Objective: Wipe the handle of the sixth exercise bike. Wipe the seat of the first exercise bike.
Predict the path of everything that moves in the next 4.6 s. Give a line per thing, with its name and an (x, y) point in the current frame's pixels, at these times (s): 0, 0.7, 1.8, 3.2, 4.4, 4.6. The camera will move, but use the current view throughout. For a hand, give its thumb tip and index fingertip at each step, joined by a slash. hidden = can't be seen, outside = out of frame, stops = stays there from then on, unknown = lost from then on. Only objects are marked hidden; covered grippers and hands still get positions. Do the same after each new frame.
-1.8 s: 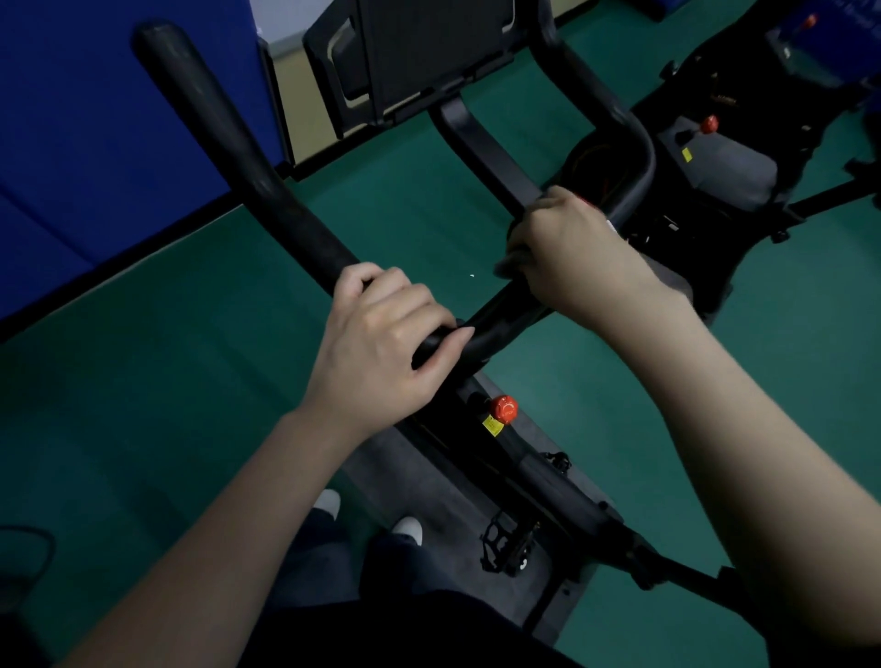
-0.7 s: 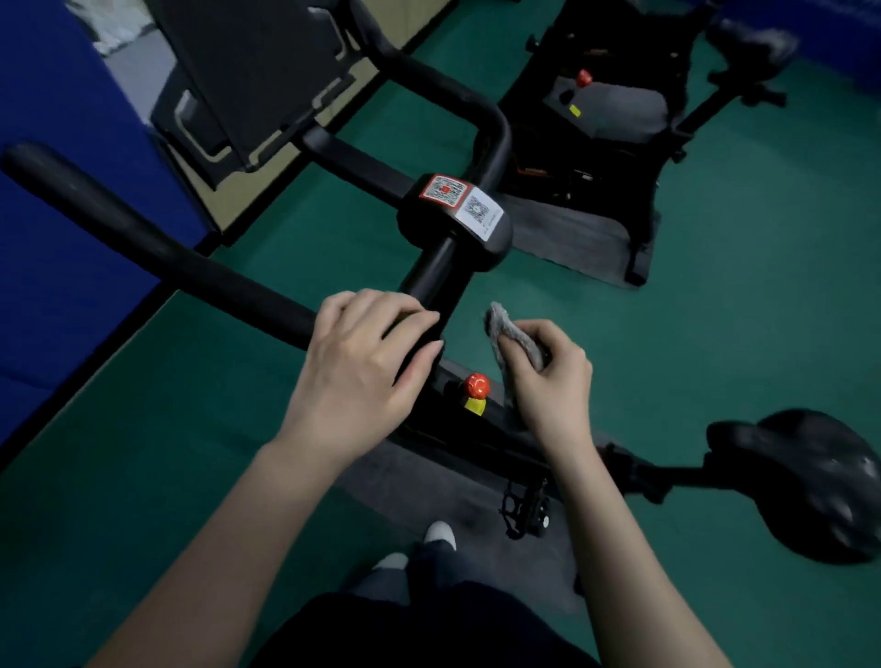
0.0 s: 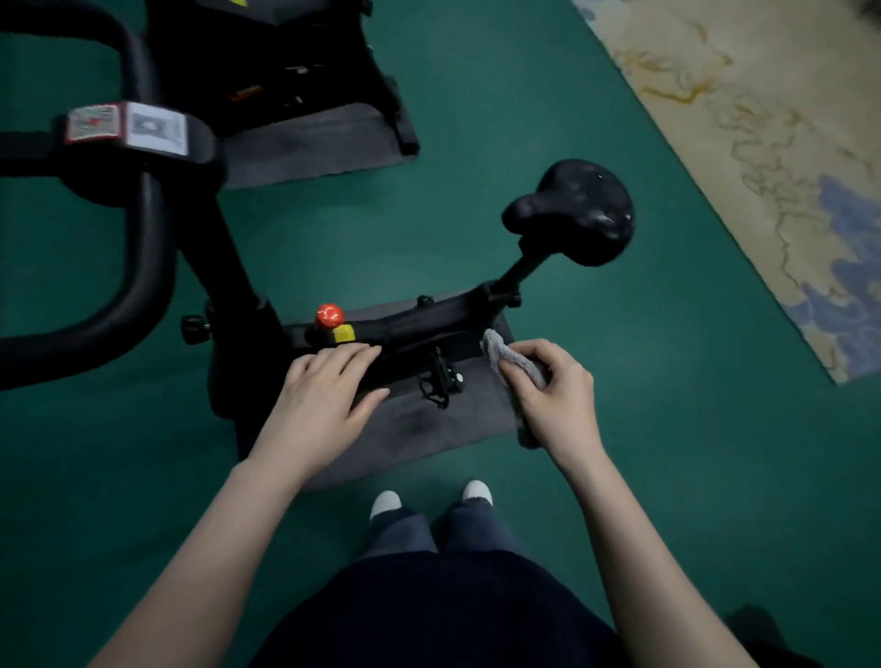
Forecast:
small grey cloth: (515, 364) (797, 426) (793, 226) (588, 149) (549, 206) (548, 205)
left hand: (383, 387)/(376, 345) (649, 391)/(622, 363) (662, 257)/(633, 248) (609, 213)/(569, 225) (563, 221)/(553, 223) (563, 222)/(555, 222)
right hand: (504, 362)/(501, 359) (778, 418)/(787, 423) (777, 225)/(790, 226) (591, 150)/(584, 152) (552, 203)/(551, 208) (548, 201)/(546, 206)

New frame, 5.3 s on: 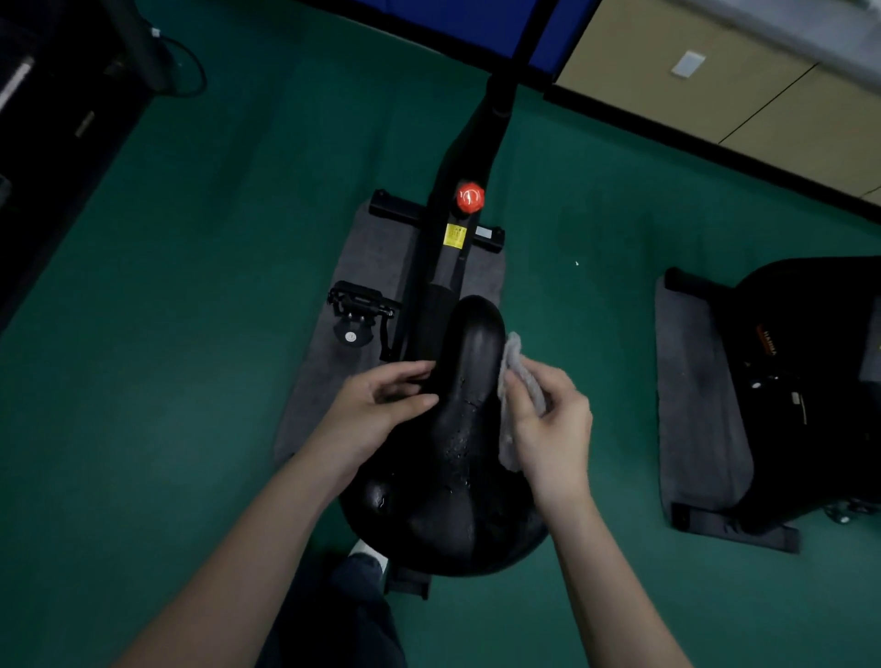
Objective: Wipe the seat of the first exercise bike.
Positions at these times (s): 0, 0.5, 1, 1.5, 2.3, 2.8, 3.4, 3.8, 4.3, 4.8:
small grey cloth: (516, 386) (445, 397) (457, 423) (515, 452) (549, 447) (564, 489) (538, 505) (508, 496) (491, 473) (441, 440)
left hand: (435, 400)/(435, 362) (390, 430)/(406, 406) (389, 430)/(405, 412) (388, 426)/(406, 414) (382, 425)/(408, 415) (383, 430)/(410, 418) (382, 431)/(407, 414) (378, 445)/(404, 417) (384, 545)/(382, 422) (380, 568)/(380, 427)
right hand: (509, 378)/(502, 367) (459, 416)/(439, 389) (476, 442)/(456, 422) (510, 462)/(504, 442) (542, 437)/(530, 425) (563, 491)/(558, 476) (532, 514)/(538, 492) (508, 508)/(511, 485) (495, 480)/(498, 453) (445, 445)/(440, 428)

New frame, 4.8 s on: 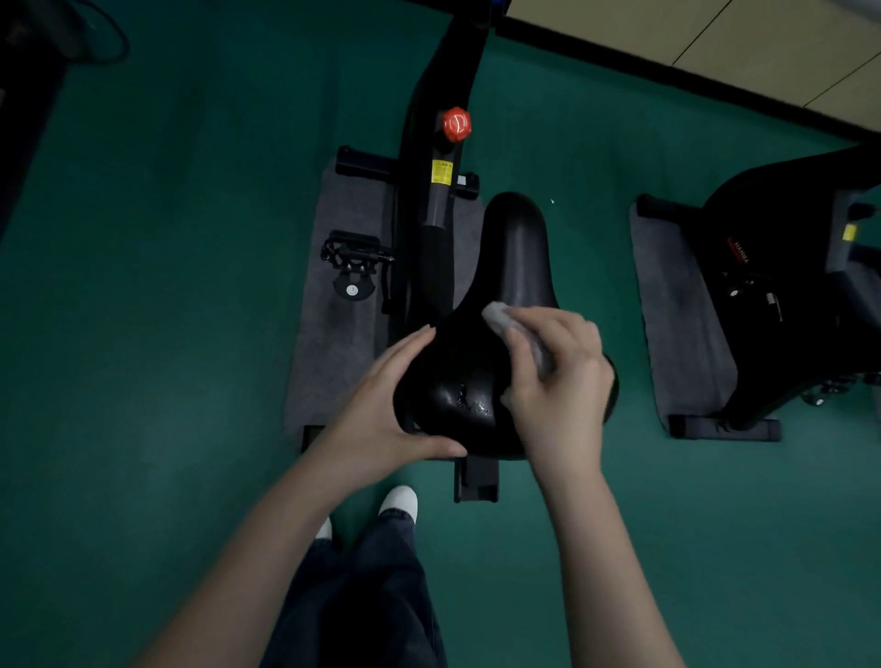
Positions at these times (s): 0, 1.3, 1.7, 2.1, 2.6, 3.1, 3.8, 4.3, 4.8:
small grey cloth: (509, 328) (625, 396) (587, 389) (546, 382) (490, 372) (458, 385) (410, 451) (445, 454) (439, 339)
left hand: (469, 459)/(442, 329) (466, 454)/(442, 329) (465, 455)/(444, 330) (462, 452)/(443, 329) (465, 450)/(423, 345) (474, 445)/(409, 374) (534, 445)/(486, 423) (537, 442)/(501, 438) (543, 450)/(490, 428)
right hand: (514, 331)/(505, 316) (641, 406)/(643, 392) unknown

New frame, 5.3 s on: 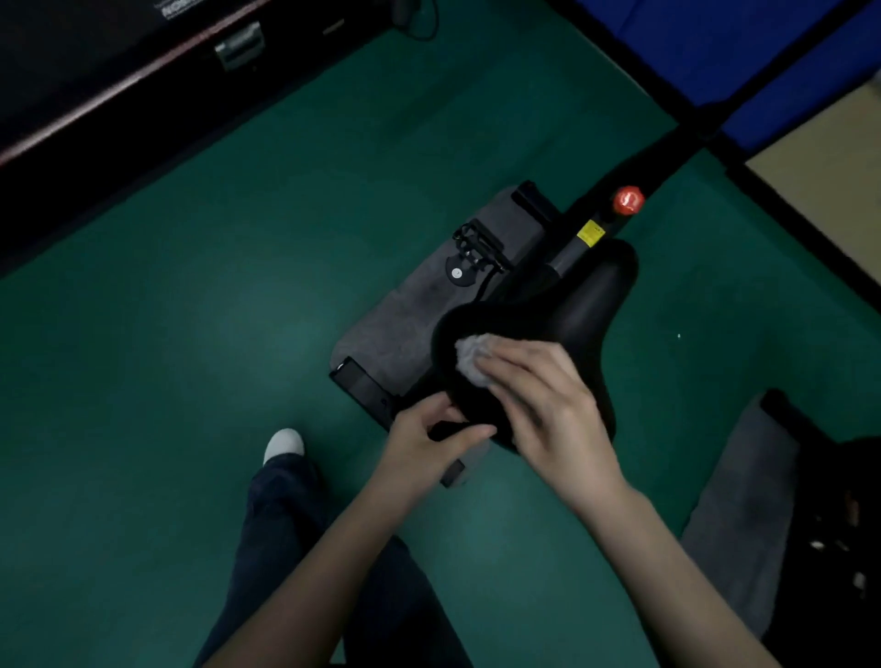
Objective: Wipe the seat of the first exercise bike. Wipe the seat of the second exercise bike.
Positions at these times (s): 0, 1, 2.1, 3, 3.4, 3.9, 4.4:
small grey cloth: (476, 359) outside outside outside outside outside outside
left hand: (489, 429)/(486, 407) (569, 576)/(573, 548) outside outside outside outside outside
right hand: (496, 379)/(485, 353) outside outside outside outside outside outside

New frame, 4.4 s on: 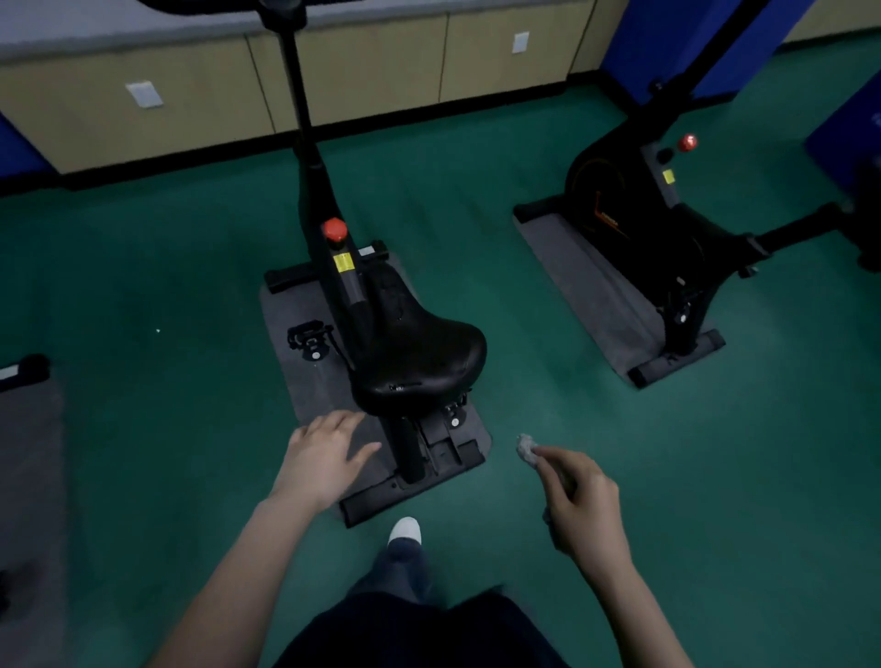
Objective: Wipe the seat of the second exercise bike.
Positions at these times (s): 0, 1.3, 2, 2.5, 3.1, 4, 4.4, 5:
small grey cloth: (533, 455) (375, 299) (362, 280) (376, 260) (413, 291) (449, 314) (457, 312) (481, 329)
left hand: (378, 437)/(363, 405) (377, 338)/(372, 326) (368, 335)/(374, 327) (367, 333)/(373, 325) (366, 338)/(372, 331) (365, 338)/(373, 331) (375, 358)/(369, 342) (415, 386)/(362, 353)
right hand: (537, 461)/(529, 456) (384, 301)/(374, 301) (350, 285)/(353, 292) (359, 249)/(355, 258) (409, 294)/(403, 286) (442, 314)/(432, 310) (448, 307)/(439, 317) (482, 320)/(469, 323)

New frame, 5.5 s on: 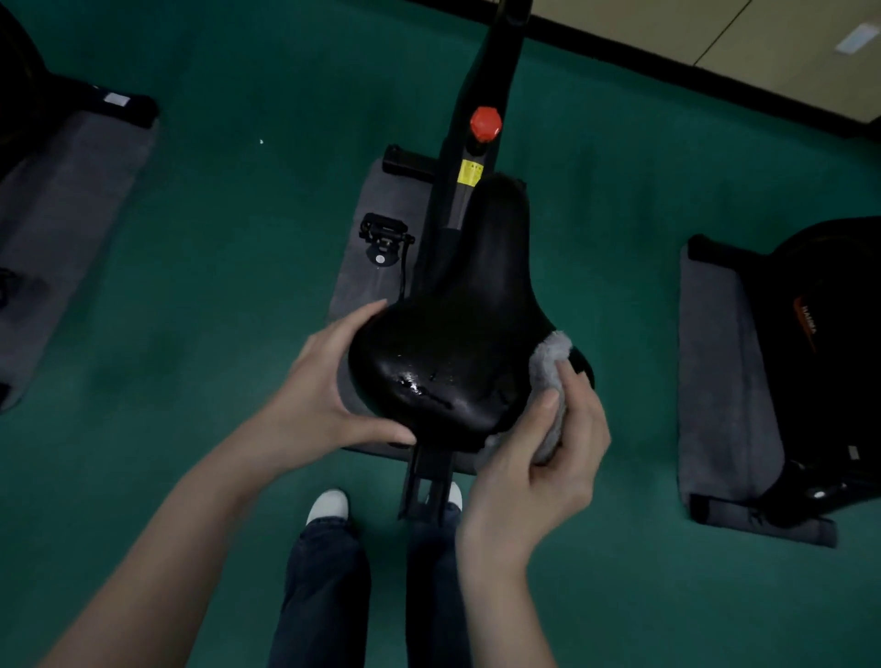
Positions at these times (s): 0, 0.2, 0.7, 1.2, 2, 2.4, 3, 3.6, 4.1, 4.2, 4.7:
small grey cloth: (548, 379) (533, 372) (467, 355) (478, 349) (362, 356) (371, 361) (392, 422) (344, 367) (473, 470) (444, 469) (466, 474)
left hand: (414, 449)/(395, 302) (426, 445)/(394, 300) (403, 449)/(383, 293) (398, 431)/(379, 308) (397, 433)/(359, 325) (422, 434)/(350, 357) (442, 434)/(406, 396) (461, 443)/(398, 398) (548, 424)/(496, 420) (540, 431)/(497, 419) (509, 435)/(466, 424)
right hand: (553, 398)/(559, 365) (540, 388)/(547, 364) (477, 377)/(482, 353) (487, 364)/(491, 338) (384, 371)/(367, 353) (377, 356)/(358, 353) (384, 425)/(374, 420) (318, 396)/(328, 400) (469, 497)/(473, 490) (443, 493)/(451, 484) (465, 483)/(468, 478)

